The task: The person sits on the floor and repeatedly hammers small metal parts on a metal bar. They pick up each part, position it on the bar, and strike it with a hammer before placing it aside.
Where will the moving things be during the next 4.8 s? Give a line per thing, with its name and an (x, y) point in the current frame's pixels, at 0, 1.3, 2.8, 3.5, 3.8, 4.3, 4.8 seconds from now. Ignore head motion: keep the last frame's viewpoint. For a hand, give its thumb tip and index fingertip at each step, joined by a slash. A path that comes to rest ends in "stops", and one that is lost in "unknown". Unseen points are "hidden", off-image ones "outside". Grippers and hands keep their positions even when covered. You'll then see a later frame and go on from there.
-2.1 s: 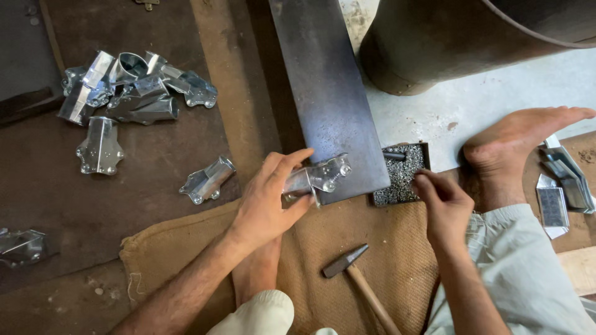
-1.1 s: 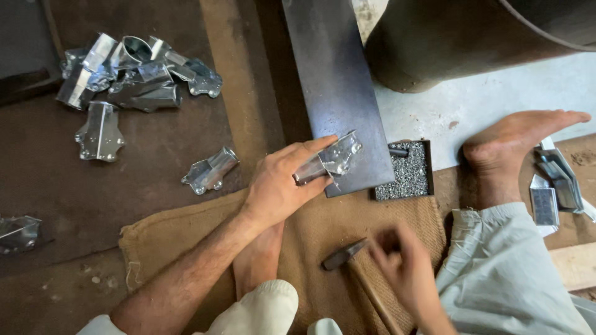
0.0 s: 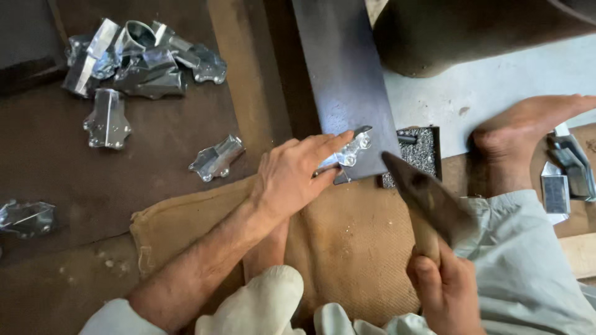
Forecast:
wooden-handled hammer: (427, 228) (375, 262) (400, 201) (396, 177) (451, 185) (377, 260) (376, 270)
shiny metal socket bracket: (346, 153) (334, 160) (336, 156) (336, 158) (334, 159) (328, 160) (281, 173)
left hand: (336, 170)/(351, 132) (326, 180)/(339, 138) (330, 175)/(344, 134) (328, 176)/(342, 136) (326, 174)/(341, 137) (325, 181)/(330, 133) (271, 145)/(282, 144)
right hand: (412, 247)/(410, 259) (401, 240)/(387, 234) (413, 254)/(406, 260) (399, 225)/(402, 242) (442, 230)/(431, 236) (391, 277)/(398, 283) (371, 230)/(368, 221)

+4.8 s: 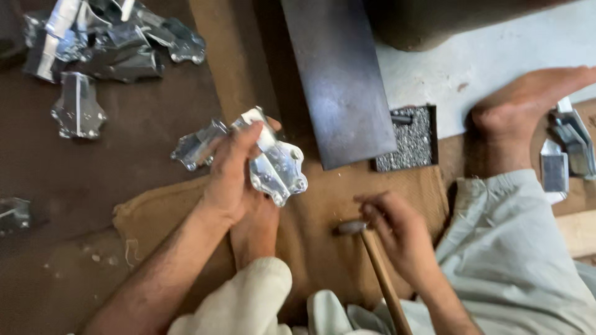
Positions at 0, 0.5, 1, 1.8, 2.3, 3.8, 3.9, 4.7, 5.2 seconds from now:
wooden-handled hammer: (375, 259) (375, 259) (399, 217) (380, 164) (377, 177) hidden hidden (369, 188) (361, 168)
shiny metal socket bracket: (271, 160) (308, 108) (319, 109) (321, 107) (326, 114) hidden hidden (306, 135) (310, 138)
left hand: (258, 130)/(272, 128) (305, 75)/(309, 82) (328, 77)/(311, 95) (331, 83)/(312, 91) (332, 94)/(315, 98) (312, 61)/(318, 79) (313, 60)/(320, 79) (315, 105)/(302, 120) (322, 112)/(304, 120)
right hand: (369, 216)/(366, 207) (357, 184)/(373, 156) (402, 264)/(394, 260) (394, 221)/(398, 235) (389, 200)/(390, 198) outside outside (383, 230)/(385, 236) (376, 223)/(378, 225)

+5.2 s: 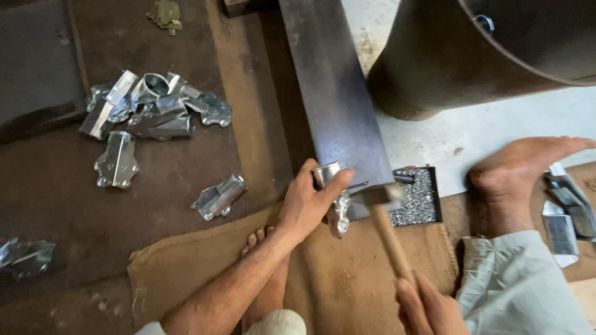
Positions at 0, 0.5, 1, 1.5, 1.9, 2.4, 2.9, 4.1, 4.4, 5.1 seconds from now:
wooden-handled hammer: (384, 227) (443, 257) (401, 223) (439, 267) (391, 223) (374, 296) (370, 301) hidden hidden (379, 303)
shiny metal socket bracket: (335, 198) (336, 198) (338, 194) (339, 196) (339, 195) outside hidden hidden hidden hidden
shiny metal socket bracket: (220, 197) (220, 197) (220, 197) (220, 197) (220, 197) (220, 197) (229, 192) (365, 298) (363, 296) (331, 259)
left hand: (347, 175)/(329, 181) (344, 170)/(326, 186) (345, 171)/(323, 183) (343, 173)/(325, 185) (346, 172)/(326, 183) (375, 135)/(373, 99) (246, 202)/(227, 177) (380, 318)/(358, 275) (377, 314)/(352, 277) (338, 274)/(320, 262)
right hand: (401, 286)/(404, 288) (434, 295)/(452, 293) (399, 267)/(414, 274) (409, 290)/(412, 283) (411, 266)/(412, 260) (395, 293)/(392, 280) (367, 271)/(366, 261) (423, 247)/(376, 276) (416, 246)/(375, 274) outside/(398, 321)

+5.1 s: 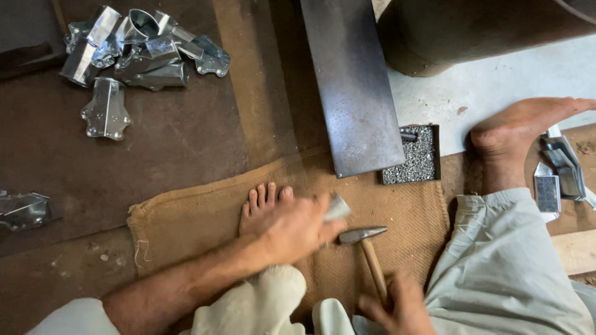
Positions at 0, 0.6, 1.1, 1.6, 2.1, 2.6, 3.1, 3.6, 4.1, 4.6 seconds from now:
wooden-handled hammer: (371, 256) (410, 219) (429, 252) (551, 226) (386, 208) (406, 228) (378, 238) stops
shiny metal socket bracket: (332, 210) (333, 179) (334, 180) (334, 179) (331, 180) (328, 181) (308, 213) (299, 210) (305, 210) (288, 184)
left hand: (337, 225)/(319, 216) (343, 188)/(322, 178) (344, 186)/(323, 175) (342, 187)/(322, 175) (342, 186)/(320, 170) (340, 193)/(319, 162) (312, 216)/(298, 192) (297, 205)/(286, 194) (306, 207)/(293, 190) (294, 197)/(285, 192)
right hand: (372, 288)/(388, 272) (420, 279)/(413, 277) (406, 262)/(416, 252) (434, 269)/(443, 266) (396, 233)/(405, 227) (403, 254)/(406, 275) (379, 239)/(369, 239) (347, 165)/(353, 160) (326, 223)/(319, 218) (301, 203)/(294, 197)

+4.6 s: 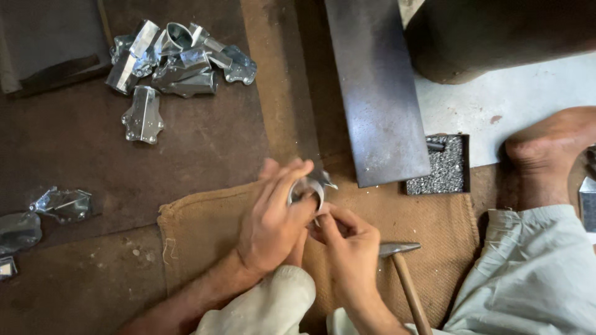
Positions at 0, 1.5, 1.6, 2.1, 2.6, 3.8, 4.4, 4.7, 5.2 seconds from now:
wooden-handled hammer: (405, 276) (405, 274) (413, 260) (442, 173) (435, 158) (397, 178) (433, 217) (409, 196) (466, 241)
shiny metal socket bracket: (309, 194) (362, 138) (363, 135) (359, 136) (361, 132) (337, 150) (342, 169) stops
left hand: (315, 207)/(307, 202) (379, 155)/(370, 132) (379, 150)/(370, 130) (375, 150)/(368, 130) (376, 150)/(366, 130) (350, 164)/(344, 154) (352, 184)/(347, 173) (354, 183)/(347, 170) (353, 184)/(346, 168)
right hand: (321, 213)/(315, 206) (407, 297)/(412, 281) (415, 300)/(419, 283) (424, 226)/(421, 237) (431, 217)/(422, 234) (418, 228)/(418, 234) (437, 274)/(430, 278) (426, 256)/(429, 266) (431, 258)/(432, 260)

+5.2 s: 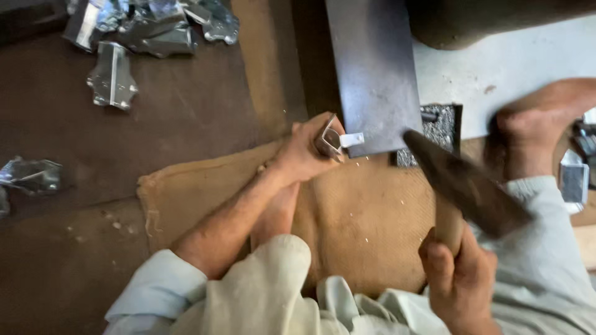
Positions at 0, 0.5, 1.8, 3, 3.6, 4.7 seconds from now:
wooden-handled hammer: (452, 209) (565, 193) hidden (383, 238) (383, 238) (451, 197)
shiny metal socket bracket: (332, 140) (333, 143) (343, 189) (347, 127) (359, 115) (364, 125)
left hand: (343, 153)/(336, 137) (337, 156)/(333, 142) (333, 223)/(333, 206) (336, 149)/(345, 102) (352, 135)/(364, 86) (354, 143)/(375, 101)
right hand: (417, 226)/(417, 227) (474, 233)/(476, 227) (359, 212)/(350, 172) (383, 194)/(380, 185) (373, 199)/(391, 180) (424, 214)/(423, 220)

